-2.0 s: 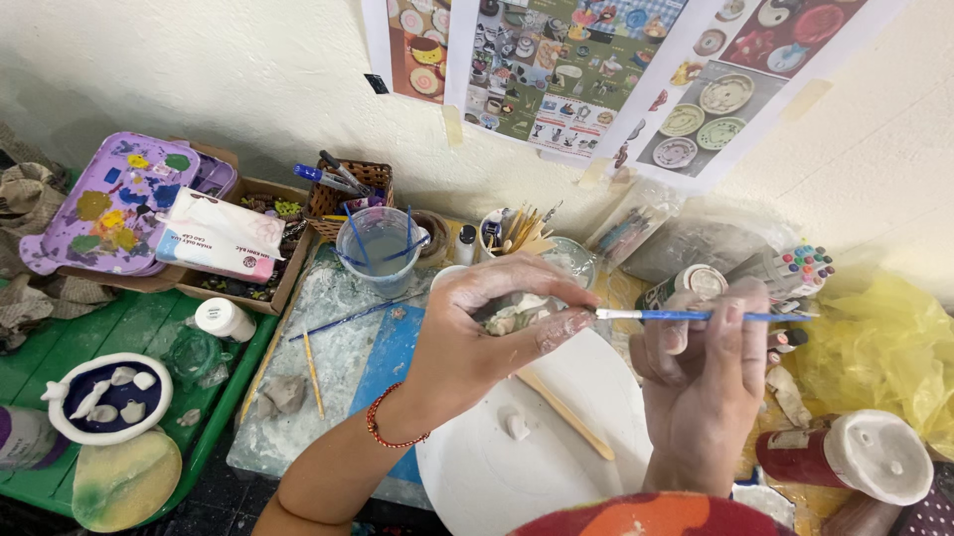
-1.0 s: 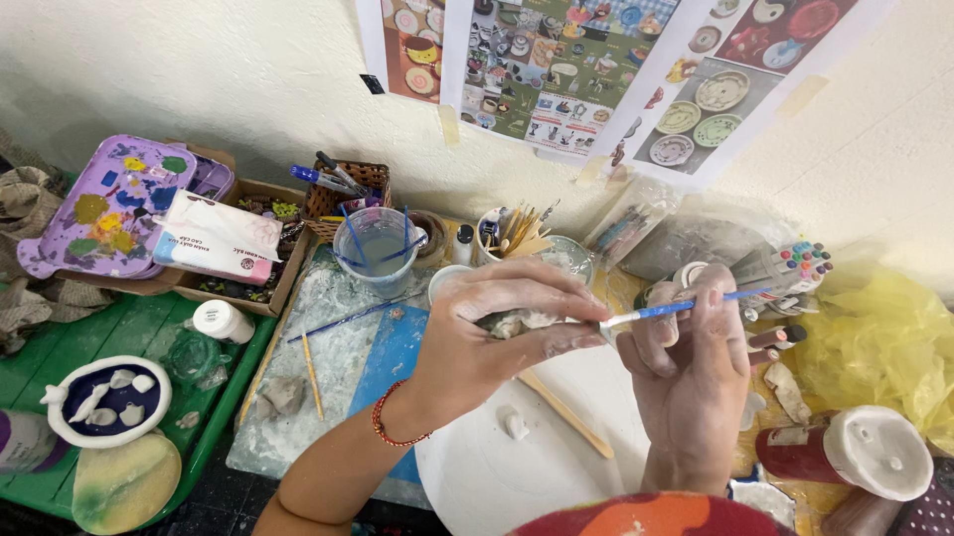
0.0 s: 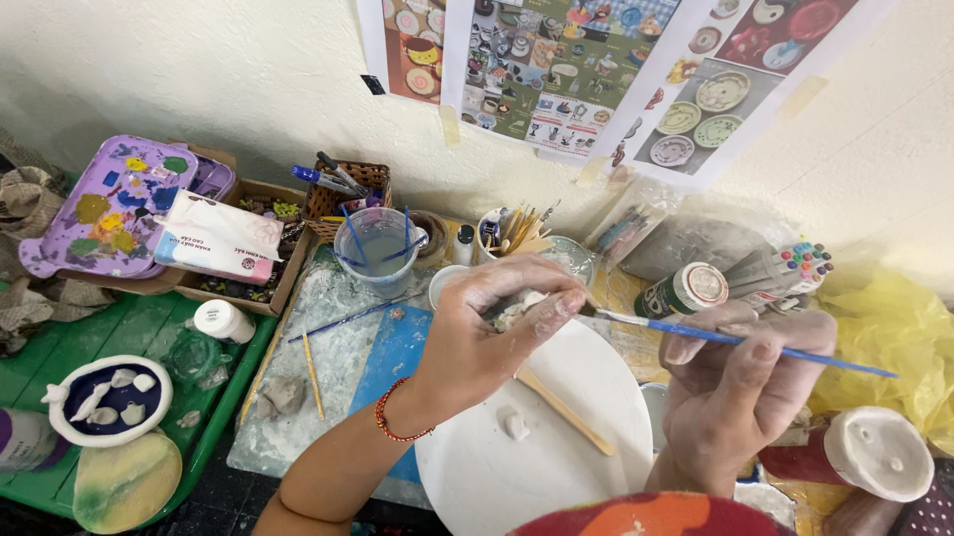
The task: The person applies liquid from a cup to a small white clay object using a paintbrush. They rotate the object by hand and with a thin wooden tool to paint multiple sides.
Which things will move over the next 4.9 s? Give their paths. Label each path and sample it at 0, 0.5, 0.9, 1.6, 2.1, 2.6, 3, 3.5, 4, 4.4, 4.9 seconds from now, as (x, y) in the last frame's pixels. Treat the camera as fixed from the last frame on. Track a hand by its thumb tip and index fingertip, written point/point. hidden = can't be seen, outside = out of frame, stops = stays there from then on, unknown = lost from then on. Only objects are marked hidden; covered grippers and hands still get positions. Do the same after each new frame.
blue-handled paintbrush: (723, 338) (731, 338) (728, 350) (729, 343) (719, 324) (714, 327) (699, 328) (717, 338) (726, 335) (704, 326) (728, 342)
small white clay lump: (517, 310) (523, 311) (519, 314) (520, 310) (526, 308) (532, 305) (520, 334) (522, 321) (516, 326) (523, 329) (510, 323)
left hand: (577, 312)/(577, 292) (588, 323)/(583, 312) (578, 329)/(576, 319) (573, 314)/(570, 301) (506, 265)/(520, 317) (530, 311)/(575, 251) (591, 352)/(604, 332) (575, 327)/(589, 337) (588, 345)/(591, 321) (591, 340)/(596, 330) (582, 333)/(577, 318)
right hand: (768, 342)/(753, 347) (773, 334)/(751, 344) (760, 342)/(746, 347) (757, 346)/(750, 345) (758, 322)/(739, 325) (763, 318)/(740, 325) (746, 312)/(719, 334) (762, 331)/(737, 345) (763, 332)/(740, 344) (750, 315)/(724, 327) (758, 339)/(737, 346)

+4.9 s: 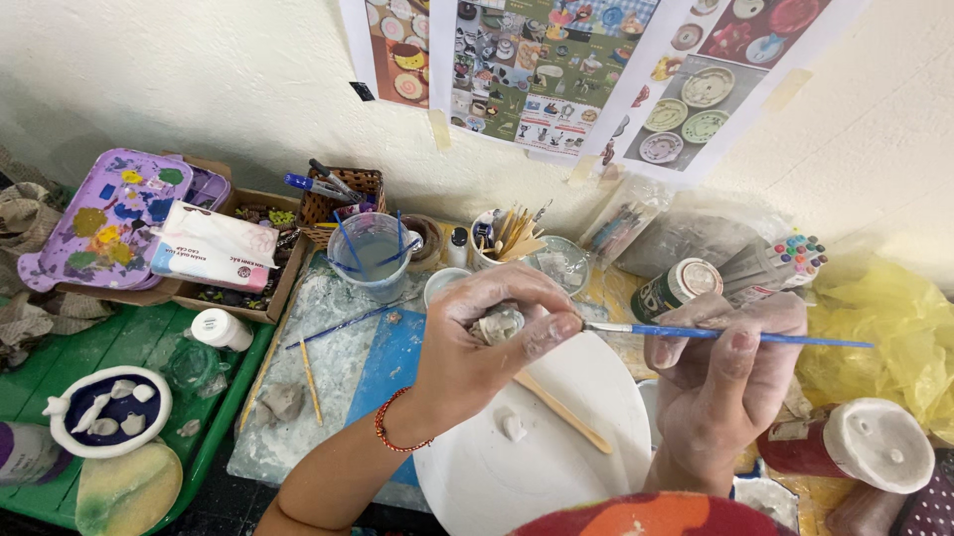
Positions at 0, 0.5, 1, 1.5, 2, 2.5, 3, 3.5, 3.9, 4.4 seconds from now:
blue-handled paintbrush: (715, 335) (692, 313) (720, 336) (682, 304) (707, 311) (645, 306) (642, 299) (625, 302) (686, 304) (703, 362)
small white clay lump: (499, 323) (510, 329) (500, 328) (509, 330) (501, 321) (512, 335) (514, 326) (513, 363) (513, 366) (548, 277)
left hand: (570, 331)/(566, 316) (575, 341)/(583, 321) (574, 337)/(573, 317) (579, 345)/(590, 322) (575, 320)/(571, 304) (580, 338)/(589, 322) (575, 323)/(578, 322) (592, 363)/(596, 334) (595, 360)/(600, 338) (551, 322)/(546, 213)
right hand: (745, 331)/(726, 339) (735, 302)/(710, 322) (749, 332)/(736, 335) (719, 290)/(695, 317) (736, 306)/(719, 317) (685, 274)/(663, 290) (684, 274)/(661, 292) (649, 275)/(634, 288) (712, 286)/(697, 303) (714, 373)/(701, 350)

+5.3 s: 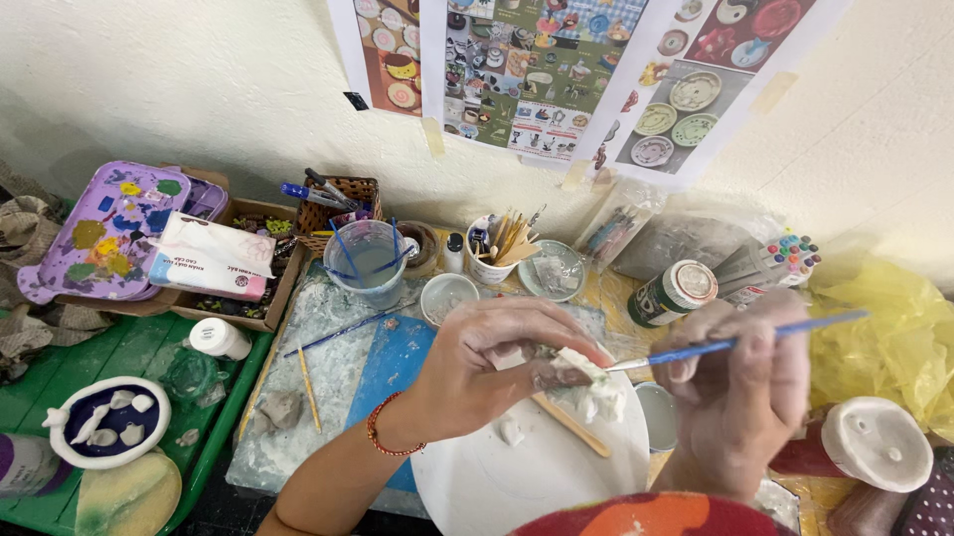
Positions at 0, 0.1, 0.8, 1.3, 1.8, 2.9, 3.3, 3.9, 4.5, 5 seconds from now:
blue-handled paintbrush: (721, 345) (691, 335) (628, 326) (601, 330) (609, 367) (602, 366) (605, 367) (604, 367) hidden hidden
small white clay lump: (590, 384) (587, 387) (552, 346) (510, 357) (525, 369) (539, 368) (540, 382) (542, 378) (313, 216) hidden
left hand: (570, 381)/(589, 355) (569, 390)/(587, 365) (534, 358)/(553, 334) (569, 376)/(580, 322) (588, 378)/(595, 349) (584, 375)/(595, 357) (571, 387)/(618, 347) (591, 385)/(617, 363) (340, 223)/(309, 208) (335, 251)/(331, 251)
right hand: (759, 333)/(739, 344) (728, 312)/(713, 326) (649, 286)/(639, 313) (631, 287)/(613, 316) (643, 341)/(636, 336) (600, 382)/(619, 367) (606, 374)/(642, 357) (594, 378)/(624, 385) (610, 335)/(638, 322) (622, 341)/(691, 309)

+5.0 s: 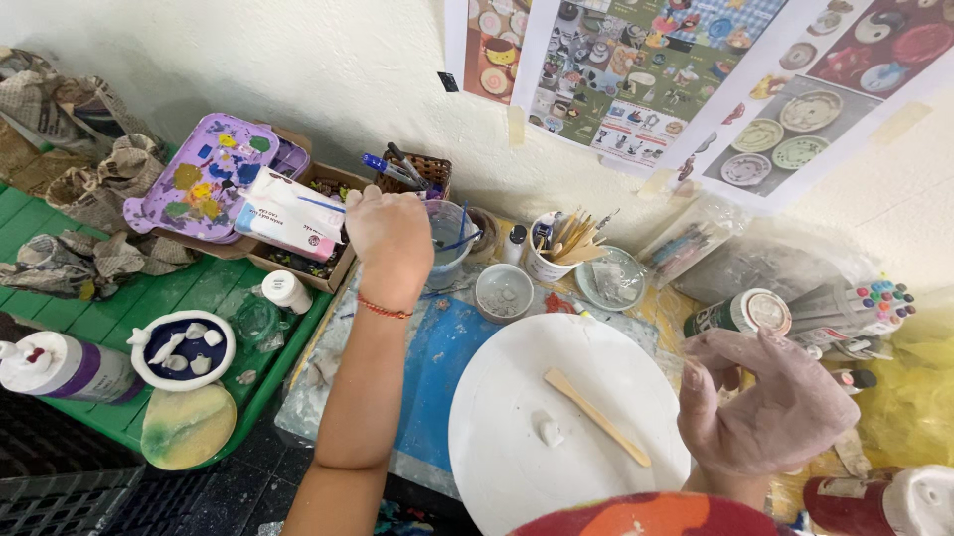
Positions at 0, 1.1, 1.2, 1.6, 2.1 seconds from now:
blue-handled paintbrush: hidden (686, 288) (692, 299) (693, 332) (703, 375)
small white clay lump: hidden (607, 298) (616, 306) (620, 330) (624, 360)
left hand: (412, 223)/(408, 222) (654, 313)/(657, 297) (660, 326)/(666, 306) (660, 352)/(672, 333) (668, 381)/(676, 368)
right hand: (697, 363)/(784, 344) (684, 311)/(720, 291) (688, 314)/(721, 304) (695, 330)/(729, 339) (692, 371)/(716, 384)

